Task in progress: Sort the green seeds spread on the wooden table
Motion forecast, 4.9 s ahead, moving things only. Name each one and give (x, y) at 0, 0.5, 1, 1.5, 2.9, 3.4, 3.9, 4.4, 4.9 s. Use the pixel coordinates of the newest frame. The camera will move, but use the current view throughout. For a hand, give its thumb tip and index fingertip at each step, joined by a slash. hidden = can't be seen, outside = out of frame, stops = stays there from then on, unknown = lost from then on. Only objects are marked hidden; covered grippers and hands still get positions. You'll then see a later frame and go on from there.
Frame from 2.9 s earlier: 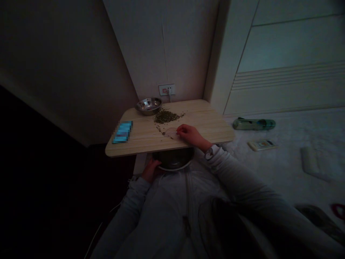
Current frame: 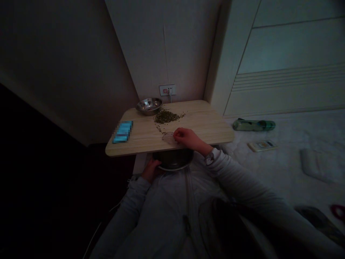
clear plastic scraper: (169, 137) (172, 134) (178, 133) (176, 135) (211, 133) (189, 121) (184, 125) (180, 126) (177, 129)
dark metal bowl with pale rim: (173, 158) (174, 157) (173, 158) hidden (194, 156) (185, 156) (178, 156) stops
right hand: (176, 138)/(174, 138) (179, 135)/(177, 135) (186, 135)/(184, 134) (184, 138)/(182, 137) (219, 134)/(217, 129) (197, 120)/(192, 118) (193, 122)/(189, 121) (189, 123)/(184, 121) (185, 125)/(181, 123)

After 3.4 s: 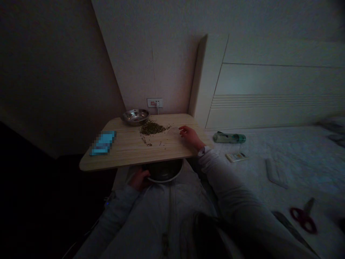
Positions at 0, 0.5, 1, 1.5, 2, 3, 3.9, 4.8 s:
clear plastic scraper: (175, 133) (170, 137) (166, 138) (163, 140) (164, 145) (162, 149) (167, 142) (178, 131)
dark metal bowl with pale rim: (170, 168) (163, 169) (163, 169) (163, 169) (162, 169) (163, 170) (160, 170) (160, 170)
right hand: (182, 133)/(178, 130) (179, 135)/(175, 133) (174, 135)/(170, 133) (171, 137)/(167, 135) (171, 140)/(167, 140) (169, 148)/(166, 146) (174, 142)/(172, 141) (184, 129)/(182, 128)

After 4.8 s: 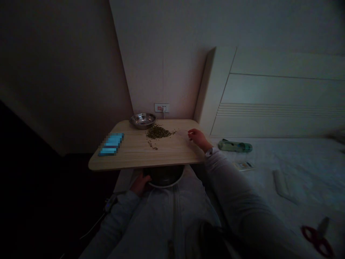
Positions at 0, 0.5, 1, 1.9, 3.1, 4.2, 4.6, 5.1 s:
clear plastic scraper: (183, 136) (182, 139) (179, 133) (162, 145) (162, 147) (156, 153) (156, 158) (165, 142)
right hand: (189, 135)/(188, 134) (189, 137)/(186, 137) (184, 133)/(182, 132) (168, 143)/(166, 142) (169, 144)/(166, 144) (163, 148)/(160, 147) (163, 153)/(159, 152) (170, 140)/(168, 139)

